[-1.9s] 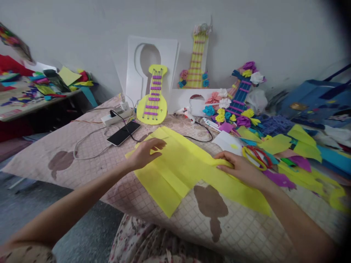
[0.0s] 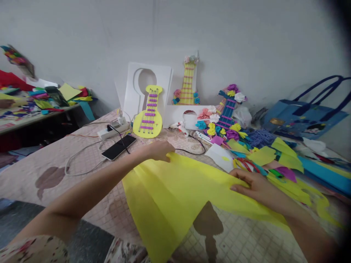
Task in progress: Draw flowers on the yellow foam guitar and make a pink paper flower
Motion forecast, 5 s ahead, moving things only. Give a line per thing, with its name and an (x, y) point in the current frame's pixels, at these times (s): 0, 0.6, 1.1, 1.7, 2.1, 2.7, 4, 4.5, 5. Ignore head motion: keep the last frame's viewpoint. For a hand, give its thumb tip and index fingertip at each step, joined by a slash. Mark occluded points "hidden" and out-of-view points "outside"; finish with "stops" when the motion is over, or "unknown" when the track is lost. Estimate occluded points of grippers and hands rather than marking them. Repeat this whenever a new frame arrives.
large yellow crepe paper sheet: (184, 190) (181, 169) (198, 190) (184, 201) (183, 204) (195, 207) hidden (283, 147) (283, 147)
yellow foam guitar with purple frets: (150, 115) (150, 115) (150, 115) (150, 115) (150, 115) (150, 115) (150, 113) (149, 111) (159, 130)
left hand: (169, 162)/(172, 157) (175, 139)/(177, 136) (167, 205)/(169, 206) (159, 224)/(166, 223) (159, 236)/(168, 232) (170, 235)/(175, 233) (148, 110)/(145, 107) (151, 106)/(149, 110) unknown
right hand: (229, 187)/(227, 184) (219, 164)/(217, 165) (280, 227)/(268, 201) (210, 183)/(208, 177) (198, 172)/(198, 161) (213, 186)/(208, 171) unknown

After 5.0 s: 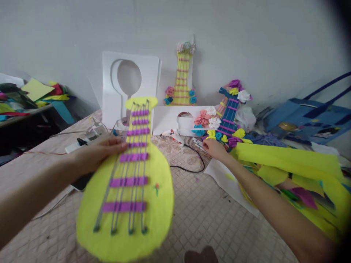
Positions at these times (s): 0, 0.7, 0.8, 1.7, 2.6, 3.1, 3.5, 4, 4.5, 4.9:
yellow foam guitar with purple frets: (144, 148) (179, 242) (179, 243) (179, 241) (179, 250) (189, 235) (198, 226) (199, 227) (199, 221) (200, 221)
white marker with green tip: hidden (215, 136) (227, 138) (220, 213) outside outside outside outside outside outside
small white marker cap: hidden (211, 145) (220, 147) (194, 209) outside outside (183, 252) (200, 228) (218, 247) (218, 255)
right hand: (201, 147)/(202, 144) (214, 135)/(214, 133) (225, 138)/(224, 134) (215, 211)/(206, 209) (238, 248)/(230, 238) unknown

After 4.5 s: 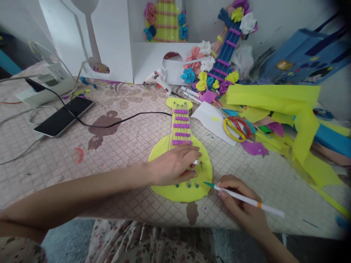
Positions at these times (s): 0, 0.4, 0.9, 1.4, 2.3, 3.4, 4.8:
white marker with green tip: (245, 199) (248, 203) (247, 202) (248, 203) (247, 206) (248, 204) (246, 203)
small white marker cap: (196, 162) (195, 167) (194, 170) (194, 172) (194, 180) stops
left hand: (197, 174)/(203, 161) (198, 178)/(201, 168) (198, 180)/(199, 171) (198, 179)/(200, 171) (197, 182)/(195, 180) stops
right hand: (221, 193)/(218, 188) (220, 195)/(218, 191) (220, 195)/(220, 195) (220, 196)/(219, 195) (218, 199)/(216, 198) (220, 196)/(217, 195) (218, 195)/(216, 193)

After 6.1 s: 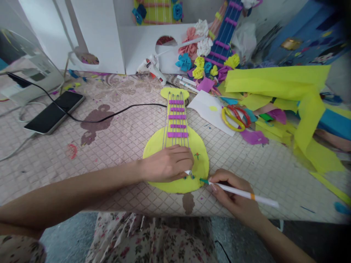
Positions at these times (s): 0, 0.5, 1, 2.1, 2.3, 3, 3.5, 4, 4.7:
white marker with green tip: (240, 192) (239, 192) (239, 192) (242, 190) (245, 185) (248, 180) (231, 200) (229, 206) (222, 185)
small white marker cap: (188, 172) (188, 173) (188, 172) (188, 173) (188, 173) (184, 165) (179, 159) (174, 148) (140, 129)
left hand: (191, 173)/(190, 173) (191, 173)/(190, 173) (191, 172)/(190, 173) (191, 172)/(190, 172) (192, 173)/(190, 172) (188, 167)/(187, 168) (185, 166)/(184, 165) (180, 156)/(176, 156) (149, 142)/(138, 139)
right hand: (212, 186)/(210, 183) (212, 186)/(209, 183) (212, 186)/(209, 183) (215, 184)/(214, 183) (217, 179)/(216, 179) (221, 177)/(218, 174) (208, 196)/(202, 194) (205, 201)/(199, 198) (202, 181)/(197, 175)

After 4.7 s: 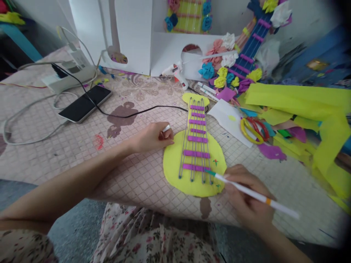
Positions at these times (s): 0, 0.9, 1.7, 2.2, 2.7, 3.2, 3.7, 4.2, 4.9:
white marker with green tip: (251, 193) (238, 213) (236, 212) (237, 212) (238, 212) (235, 211) (237, 212) stops
right hand: (226, 187)/(224, 180) (219, 208)/(215, 205) (217, 206)/(214, 204) (218, 207)/(215, 205) stops

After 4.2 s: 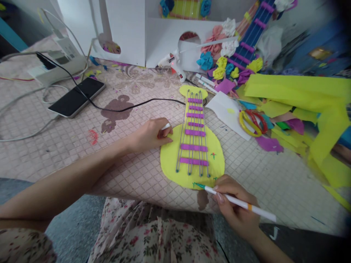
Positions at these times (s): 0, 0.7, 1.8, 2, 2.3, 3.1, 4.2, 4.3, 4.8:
white marker with green tip: (235, 201) (234, 202) (231, 203) (233, 204) (233, 204) (233, 205) (214, 208) (214, 208) (214, 201)
right hand: (217, 197)/(214, 193) (216, 197)/(213, 196) (213, 199)/(209, 195) (215, 200)/(210, 196) (213, 199)/(210, 196) (215, 201)/(210, 197) (199, 198)/(193, 195) (199, 199)/(193, 195) (199, 193)/(193, 186)

